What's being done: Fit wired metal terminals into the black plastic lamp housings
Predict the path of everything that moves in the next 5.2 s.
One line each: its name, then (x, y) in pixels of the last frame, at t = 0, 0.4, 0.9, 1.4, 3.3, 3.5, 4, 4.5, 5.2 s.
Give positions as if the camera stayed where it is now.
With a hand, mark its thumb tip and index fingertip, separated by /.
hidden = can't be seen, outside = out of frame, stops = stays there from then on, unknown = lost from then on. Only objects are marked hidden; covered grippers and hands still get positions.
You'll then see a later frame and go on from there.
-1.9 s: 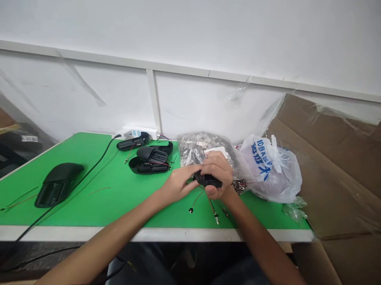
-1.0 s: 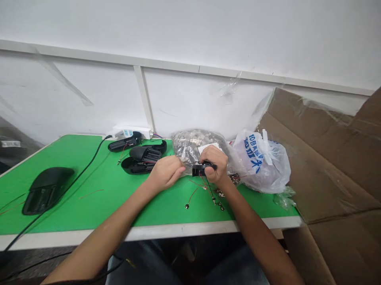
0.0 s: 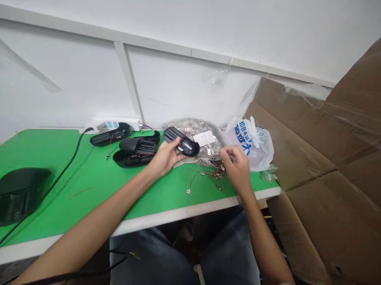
black plastic lamp housing: (182, 142) (178, 139) (183, 148) (184, 150) (185, 155) (185, 154) (183, 152) (183, 154) (186, 159)
small metal contact plate: (218, 188) (215, 187) (208, 182) (191, 156) hidden hidden (186, 156) (184, 159) hidden
left hand: (183, 137)/(185, 137) (184, 145)/(183, 136) (186, 151)/(186, 140) (183, 154)/(184, 137) (185, 163)/(186, 154) (185, 164)/(185, 151) (182, 161)/(179, 142) (184, 163)/(181, 144) (187, 169)/(187, 161)
right hand: (220, 151)/(219, 154) (217, 188)/(215, 187) (209, 184)/(205, 179) (193, 159)/(192, 158) (188, 161)/(189, 160) (187, 162)/(188, 162) (191, 158)/(189, 157) (188, 162)/(186, 164) (190, 167)/(185, 168)

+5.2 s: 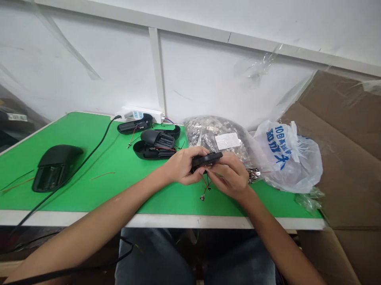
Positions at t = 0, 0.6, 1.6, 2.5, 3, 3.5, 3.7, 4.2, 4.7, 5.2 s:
black plastic lamp housing: (206, 161) (206, 162) (203, 152) (203, 150) (199, 140) (198, 144) (199, 142) (201, 144) stops
small metal contact plate: hidden hidden (213, 150) (217, 145) (221, 143) (229, 140) hidden hidden hidden hidden
left hand: (206, 172)/(207, 162) (205, 172)/(210, 162) (205, 160)/(202, 140) (200, 139)/(210, 141) (200, 138)/(198, 127) (201, 133)/(200, 134) (201, 133)/(201, 133) (204, 134)/(203, 134) (199, 133)/(204, 135) (201, 134)/(204, 138)
right hand: (209, 170)/(204, 171) (209, 169)/(205, 173) (217, 155)/(216, 153) (215, 148)/(215, 142) (218, 146)/(221, 142) (229, 142)/(227, 138) (255, 145)/(257, 139) (233, 187)/(232, 185) (219, 177)/(215, 177) (217, 173)/(217, 177)

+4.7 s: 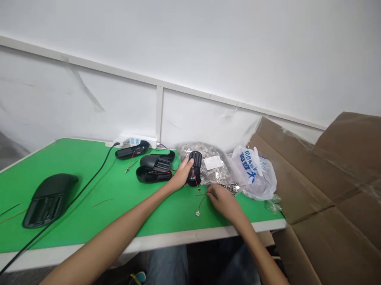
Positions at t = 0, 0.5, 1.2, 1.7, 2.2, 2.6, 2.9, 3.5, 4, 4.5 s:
black plastic lamp housing: (195, 168) (196, 169) (187, 162) (188, 164) (187, 162) (185, 161) (188, 165) (192, 170) stops
metal terminal with red wire: hidden hidden hidden (182, 199) (182, 195) (189, 191) (201, 170) (206, 157) (203, 159) (201, 159)
left hand: (196, 159)/(198, 159) (197, 159)/(198, 162) (196, 159)/(195, 159) (196, 160)/(193, 161) (192, 157)/(193, 159) (187, 155)/(191, 158) (192, 158)/(194, 163) (197, 165)/(197, 163) (195, 160)/(198, 162) (192, 159)/(198, 163)
right hand: (211, 195)/(208, 195) (209, 191)/(209, 195) (202, 167)/(204, 169) (186, 200)/(189, 201) (187, 194)/(188, 199) (192, 191)/(193, 195) (203, 175)/(202, 175) (206, 160)/(205, 157) (201, 161)/(200, 160) (201, 161)/(200, 160)

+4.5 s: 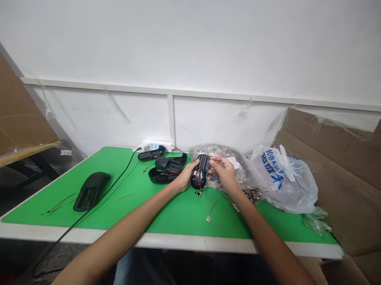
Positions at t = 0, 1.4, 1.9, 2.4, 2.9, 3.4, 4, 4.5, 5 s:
metal terminal with red wire: (210, 158) (202, 171) stops
left hand: (202, 159)/(209, 164) (195, 157)/(198, 163) unknown
right hand: (209, 160)/(210, 160) (203, 169)/(202, 169) (204, 171)/(201, 172) (202, 172)/(199, 174) (203, 173)/(199, 173) (204, 172)/(198, 172) (204, 173)/(199, 172) stops

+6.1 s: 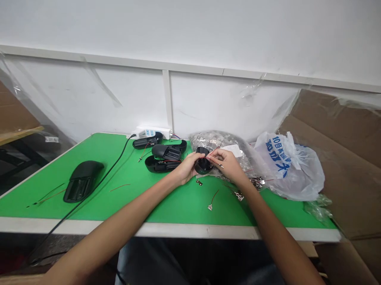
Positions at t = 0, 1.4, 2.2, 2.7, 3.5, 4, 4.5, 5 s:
left hand: (206, 155)/(204, 157) (201, 155)/(204, 144) (205, 159)/(206, 146) (198, 159)/(203, 145) (196, 155)/(203, 144) (207, 160)/(206, 146) (211, 161)/(208, 146) (211, 161)/(208, 147)
right hand: (205, 156)/(207, 159) (208, 161)/(205, 163) (208, 161)/(206, 163) (206, 162)/(205, 163) (206, 161)/(205, 163) (211, 162)/(206, 163) stops

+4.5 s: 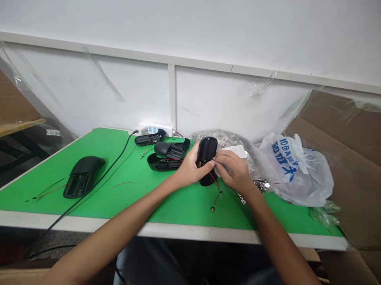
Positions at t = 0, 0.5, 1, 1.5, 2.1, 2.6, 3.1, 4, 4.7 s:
metal terminal with red wire: (214, 161) (215, 162) (214, 161) (214, 161) (213, 161) (213, 161) (215, 161) (214, 162) (216, 152)
left hand: (216, 162)/(214, 146) (217, 162)/(214, 146) (217, 162)/(213, 147) (216, 162)/(214, 147) (216, 163)/(213, 147) (215, 163)/(212, 149) (217, 163)/(212, 149) (219, 164)/(213, 149) (216, 152)/(213, 148)

